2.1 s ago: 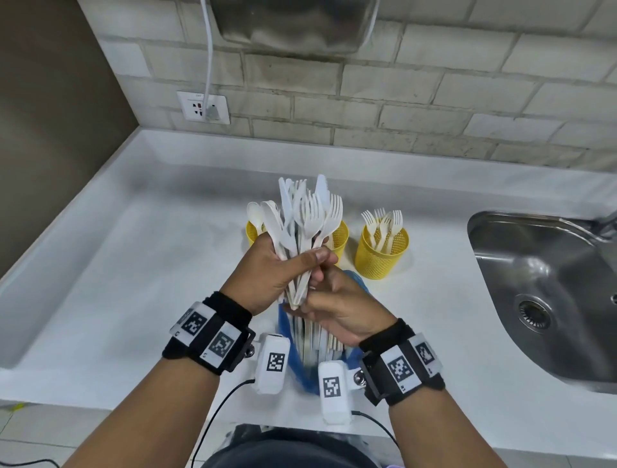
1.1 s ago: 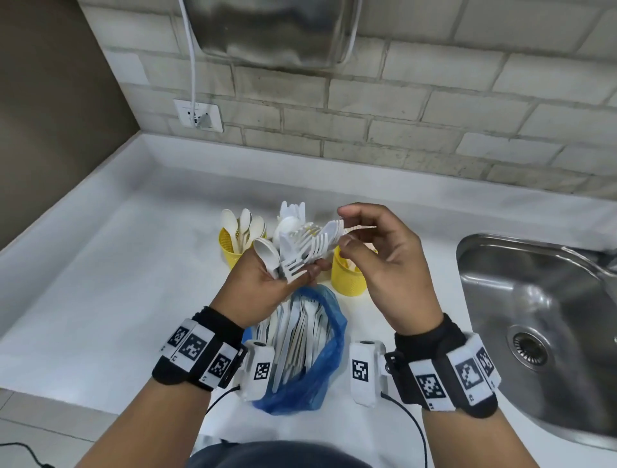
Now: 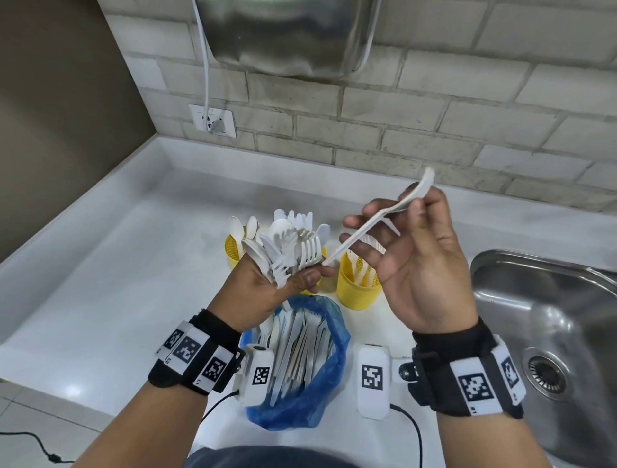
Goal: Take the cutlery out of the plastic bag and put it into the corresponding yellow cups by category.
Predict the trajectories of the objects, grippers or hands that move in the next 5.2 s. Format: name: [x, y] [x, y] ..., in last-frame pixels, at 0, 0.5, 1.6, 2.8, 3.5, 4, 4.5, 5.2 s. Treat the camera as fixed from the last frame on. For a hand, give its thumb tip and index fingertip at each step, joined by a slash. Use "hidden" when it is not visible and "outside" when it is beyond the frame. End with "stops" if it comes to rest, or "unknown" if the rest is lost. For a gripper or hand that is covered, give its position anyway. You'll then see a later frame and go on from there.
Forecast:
bunch of white plastic cutlery: [284, 256] [294, 259] [323, 269] [317, 260] [319, 255] [317, 258] stops
bunch of white plastic forks: [381, 217] [375, 243] [384, 223] [479, 216] [378, 245] [385, 252] [381, 243] [471, 222]
left hand: [313, 271]/[319, 257] [327, 275]/[333, 268] [355, 283]/[366, 274] [345, 268]/[351, 271] [340, 260]/[351, 256] [338, 267]/[347, 272] [345, 264]/[354, 275] [342, 267]/[345, 279]
right hand: [408, 205]/[398, 204] [346, 250]/[334, 240] [382, 224]/[360, 236] [474, 196]/[448, 227] [337, 251]/[352, 259] [351, 249]/[351, 264] [348, 240]/[341, 261] [447, 206]/[425, 227]

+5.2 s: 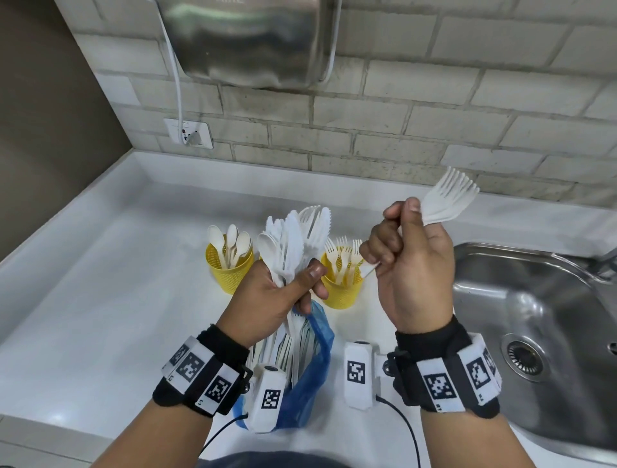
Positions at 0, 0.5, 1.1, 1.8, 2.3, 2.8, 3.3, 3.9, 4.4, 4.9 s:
bunch of white plastic cutlery: [291, 261] [292, 262] [293, 253] [303, 262] [310, 263] [313, 264] [307, 260] [292, 249] [299, 252] [304, 255]
bunch of white plastic forks: [427, 214] [394, 219] [379, 234] [394, 212] [401, 216] [406, 219] [466, 214] [361, 238] [387, 236] [414, 249]
left hand: [315, 266]/[320, 277] [316, 266]/[317, 281] [319, 259]/[322, 259] [325, 272]/[329, 273] [332, 277]/[326, 289] [335, 279]/[334, 282] [327, 274]/[322, 284] [310, 256]/[314, 250] [319, 261]/[313, 253] [322, 264]/[318, 261]
right hand: [406, 201]/[387, 221] [357, 220]/[355, 228] [353, 224]/[349, 230] [356, 233]/[351, 221] [355, 228]/[356, 231] [359, 228]/[360, 240] [462, 193]/[445, 188] [312, 255]/[319, 273] [349, 236]/[344, 255] [398, 218]/[383, 244]

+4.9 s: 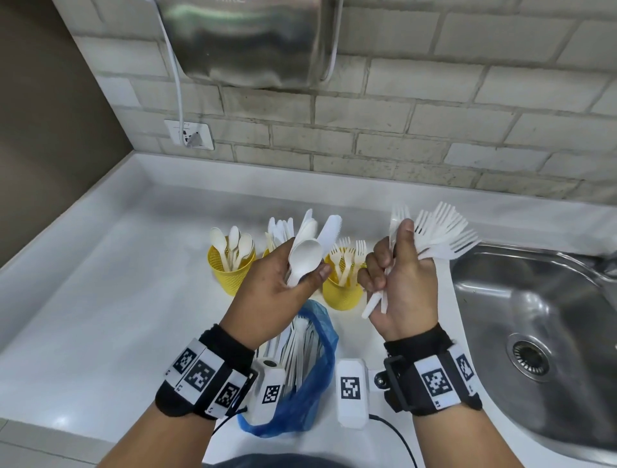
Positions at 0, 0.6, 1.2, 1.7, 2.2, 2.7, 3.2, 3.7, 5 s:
bunch of white plastic cutlery: [308, 258] [272, 257] [283, 271] [278, 269] [292, 276] [293, 272] [286, 263] [282, 259] [288, 261]
bunch of white plastic forks: [419, 251] [411, 233] [346, 250] [359, 263] [370, 256] [370, 248] [421, 231] [358, 227] hidden
left hand: [326, 267]/[322, 263] [294, 242]/[295, 270] [306, 246]/[328, 248] [300, 249]/[308, 254] [319, 259]/[336, 264] [320, 257]/[332, 264] [307, 254]/[312, 263] [304, 251]/[305, 269] [314, 255]/[321, 277]
right hand: [403, 219]/[388, 246] [380, 212]/[372, 222] [300, 238]/[309, 242] [329, 243]/[323, 257] [341, 232]/[334, 247] [333, 235]/[335, 254] [388, 217]/[398, 239] [343, 231]/[334, 230] [329, 252]/[331, 253]

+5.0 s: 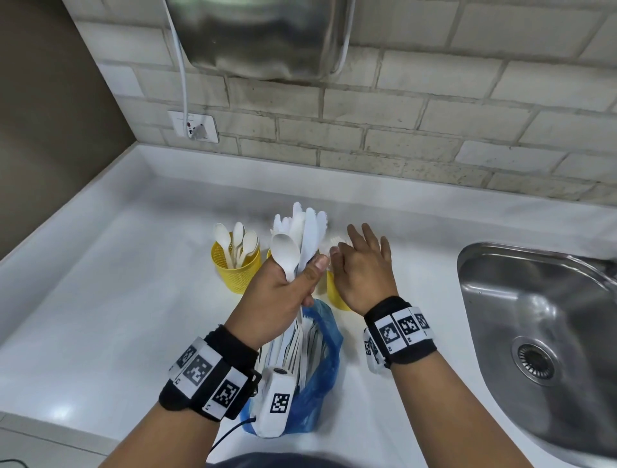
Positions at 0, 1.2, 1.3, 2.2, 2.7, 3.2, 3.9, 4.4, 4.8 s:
bunch of white plastic cutlery: [296, 262] [305, 268] [307, 267] [311, 265] [315, 265] [311, 264] [319, 267] [318, 266] [317, 260]
bunch of white plastic knives: hidden [393, 218] [429, 213] [393, 251] [382, 248] [466, 227] [403, 222] [452, 214] [453, 229]
left hand: [323, 257]/[330, 279] [332, 274]/[332, 260] [333, 273]/[332, 257] [334, 269]/[332, 251] [336, 269]/[341, 256] [337, 267]/[348, 275] [340, 279]/[354, 277] [337, 276]/[350, 277] [333, 268]/[347, 267]
right hand: [336, 251]/[338, 252] [429, 199]/[414, 203] [480, 192]/[467, 190] [354, 244]/[348, 244] [356, 236]/[346, 239] [513, 203]/[483, 207] [363, 215]/[358, 225] [464, 177]/[431, 200] [452, 192]/[431, 233]

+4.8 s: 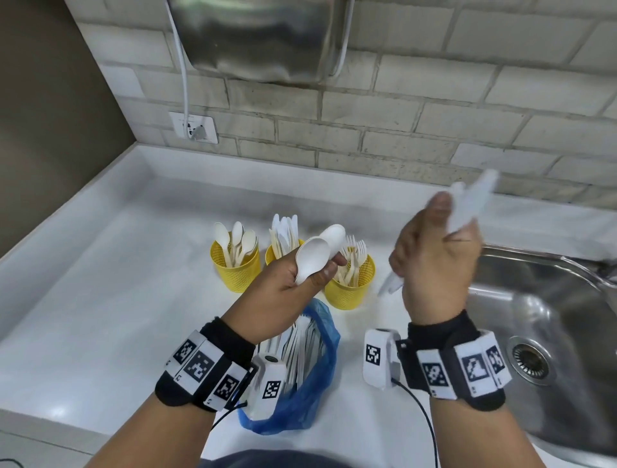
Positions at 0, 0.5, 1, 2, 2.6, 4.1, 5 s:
bunch of white plastic cutlery: [315, 258] [318, 266] [313, 269] [316, 254] [223, 221] [237, 244] [237, 244]
bunch of white plastic knives: [446, 227] [368, 241] [359, 244] [342, 227] [353, 249] [318, 237] [310, 241]
left hand: [331, 264]/[344, 264] [334, 267]/[333, 243] [340, 282]/[321, 310] [323, 273]/[305, 281] [237, 227]/[229, 226] [297, 246]/[304, 273] [285, 278]/[289, 271]
right hand: [445, 191]/[425, 231] [336, 234]/[344, 257] [338, 242]/[325, 251] [320, 222]/[327, 236] [328, 227]/[329, 225] [302, 216]/[303, 233] [296, 225]/[313, 242]

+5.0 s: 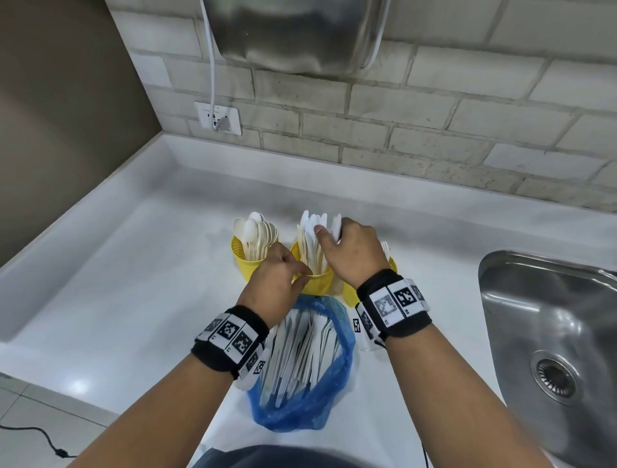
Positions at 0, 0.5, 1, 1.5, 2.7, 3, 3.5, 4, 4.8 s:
bunch of white plastic knives: [331, 239] [317, 243] stops
left hand: [304, 276]/[308, 269] [299, 272]/[298, 252] [341, 240]/[333, 205] [307, 317]/[301, 324] [291, 357]/[267, 358] [284, 351]/[269, 347] [285, 348]/[268, 349] [296, 347]/[278, 351] [305, 345]/[292, 348]
right hand: [319, 223]/[334, 241] [354, 246]/[358, 252] [347, 287]/[347, 295] [317, 343]/[314, 346] [314, 348]/[330, 336] [309, 340]/[325, 346] [300, 339]/[316, 344] [304, 338]/[320, 341] [307, 344]/[323, 358]

